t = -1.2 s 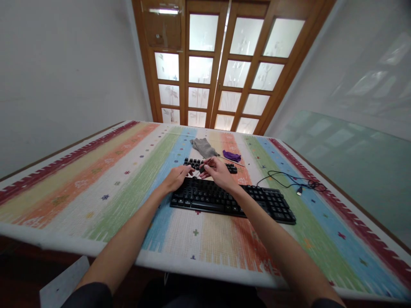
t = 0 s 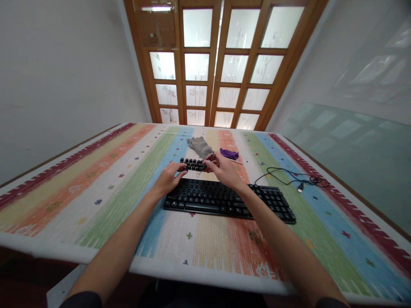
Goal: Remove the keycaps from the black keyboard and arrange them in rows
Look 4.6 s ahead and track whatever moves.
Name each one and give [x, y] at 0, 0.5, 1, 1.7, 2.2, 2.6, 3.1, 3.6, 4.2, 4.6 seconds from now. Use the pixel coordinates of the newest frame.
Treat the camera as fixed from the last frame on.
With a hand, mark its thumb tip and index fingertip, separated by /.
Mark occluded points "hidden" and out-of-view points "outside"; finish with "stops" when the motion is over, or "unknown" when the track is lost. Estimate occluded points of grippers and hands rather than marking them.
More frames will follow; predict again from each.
small brush-like tool with thin handle: [208, 158] [211, 153] [208, 155] [198, 166] [198, 172] [198, 173] [191, 175] [196, 170] [203, 161] [204, 160]
left hand: [185, 172]/[187, 168] [189, 176]/[190, 177] [188, 174]/[190, 174] [188, 172]/[188, 170] [189, 174]/[182, 179] [188, 176]/[182, 181] [187, 176]/[182, 181] [193, 171]/[190, 177] [193, 179]/[194, 174] [193, 176]/[190, 174]
right hand: [204, 162]/[207, 163] [205, 158]/[208, 158] [204, 160]/[207, 160] [195, 173]/[197, 173] [195, 179]/[194, 179] [196, 181]/[196, 181] [190, 183]/[193, 185] [191, 172]/[196, 177] [201, 162]/[202, 164] [200, 162]/[202, 164]

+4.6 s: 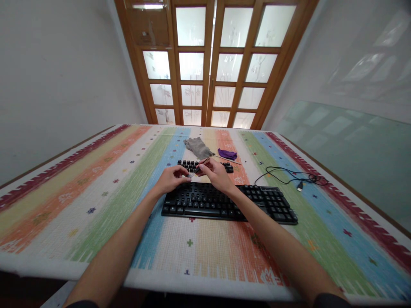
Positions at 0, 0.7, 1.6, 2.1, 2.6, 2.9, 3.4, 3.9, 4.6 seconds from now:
small brush-like tool with thin handle: [203, 163] [204, 159] [211, 154] [213, 152] [212, 152] [211, 153] [211, 153] [211, 154] [196, 177]
left hand: [192, 179]/[188, 176] [192, 177]/[188, 175] [190, 178]/[191, 178] [187, 177]/[190, 176] [190, 177]/[193, 175] [191, 176]/[194, 175] [192, 176]/[195, 174] [191, 176]/[194, 168] [191, 178]/[190, 181]
right hand: [199, 165]/[200, 166] [198, 162]/[200, 164] [209, 153]/[210, 155] [211, 151]/[212, 155] [210, 152]/[211, 156] [209, 153]/[210, 156] [209, 153]/[209, 156] [207, 154]/[208, 158] [196, 186]/[197, 187]

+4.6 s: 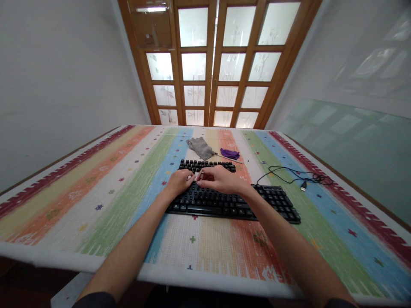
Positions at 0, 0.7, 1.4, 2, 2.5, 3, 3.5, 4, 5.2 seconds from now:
small brush-like tool with thin handle: [198, 175] [206, 184] [201, 174] [212, 174] [214, 179] [217, 178] [221, 177] stops
black keycap: hidden hidden hidden [196, 181] [199, 189] [198, 187] [198, 180] [198, 175] [197, 173]
left hand: [193, 177]/[193, 180] [195, 177]/[193, 180] [195, 178]/[193, 181] [200, 185]/[199, 181] [202, 194]/[200, 190] [201, 192]/[196, 188] [199, 181]/[196, 178] [197, 177]/[198, 177] [196, 174]/[198, 174]
right hand: [198, 184]/[200, 185] [204, 190]/[201, 191] [195, 178]/[199, 181] [211, 175]/[210, 174] [212, 181]/[212, 181] [217, 178]/[215, 179] [221, 176]/[219, 178] [219, 177]/[219, 180] [218, 179]/[217, 181]

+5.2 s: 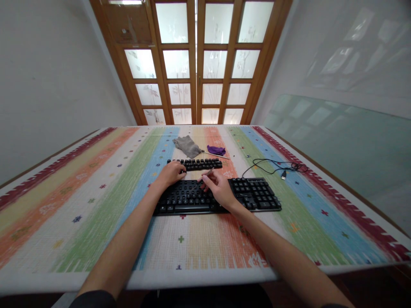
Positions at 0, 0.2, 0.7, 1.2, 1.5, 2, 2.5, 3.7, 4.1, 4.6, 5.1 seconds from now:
small brush-like tool with thin handle: [206, 175] [206, 175] [205, 176] [199, 182] [195, 185] [194, 179] [205, 173] stops
black keycap: hidden hidden hidden hidden hidden hidden [185, 183] [189, 174] [190, 173] stops
left hand: [183, 174]/[185, 174] [183, 174]/[185, 174] [179, 174]/[180, 174] [185, 183]/[184, 186] [185, 184]/[184, 186] [184, 184]/[185, 186] [187, 186]/[192, 181] [188, 175]/[189, 176] [188, 175]/[191, 174] stops
right hand: [203, 176]/[203, 178] [202, 177]/[203, 178] [202, 180]/[202, 181] [197, 187]/[195, 187] [192, 191]/[191, 193] [191, 182]/[191, 183] [203, 175]/[204, 174] stops

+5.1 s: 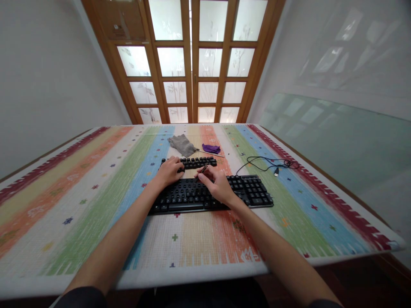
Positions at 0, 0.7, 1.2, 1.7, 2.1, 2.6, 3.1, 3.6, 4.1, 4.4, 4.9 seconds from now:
small brush-like tool with thin handle: [202, 172] [187, 183] [193, 171] [204, 167] [205, 169] [206, 169] [206, 169] [206, 169] [205, 170] [204, 171] [200, 179]
black keycap: hidden hidden hidden [194, 176] [192, 178] [186, 170] [189, 171] [189, 173] [188, 169] stops
left hand: [182, 171]/[183, 171] [181, 176]/[177, 183] [181, 177]/[178, 183] [193, 179]/[193, 169] [193, 183]/[190, 178] [188, 172]/[185, 170] [191, 174]/[190, 169] [189, 175]/[191, 174] [188, 173]/[189, 173] stops
right hand: [198, 176]/[197, 175] [186, 191]/[185, 189] [189, 175]/[190, 177] [204, 167]/[204, 168] [205, 168]/[205, 169] [205, 171]/[203, 170] [203, 173]/[202, 171] [203, 173]/[202, 172] [201, 175]/[199, 175] [201, 177]/[200, 176] [197, 183]/[197, 184]

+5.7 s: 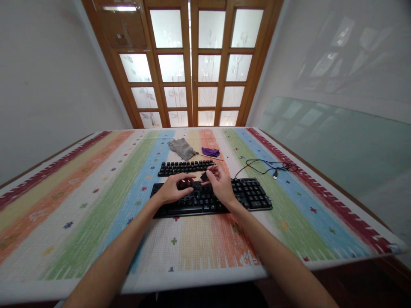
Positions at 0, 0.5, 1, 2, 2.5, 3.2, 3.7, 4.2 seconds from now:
black keycap: hidden [197, 183] [198, 183] [197, 182] [197, 181] [192, 177] [190, 175] [190, 173]
left hand: [193, 189]/[196, 179] [197, 187]/[195, 179] [197, 187]/[196, 181] [196, 186]/[194, 175] [197, 183]/[196, 180] [193, 178]/[193, 179] stops
right hand: [207, 170]/[208, 171] [204, 178]/[202, 173] [204, 177]/[205, 175] [201, 180]/[201, 177] [200, 182]/[200, 179] [201, 179]/[200, 178] [201, 180]/[200, 178] [202, 178]/[204, 177]

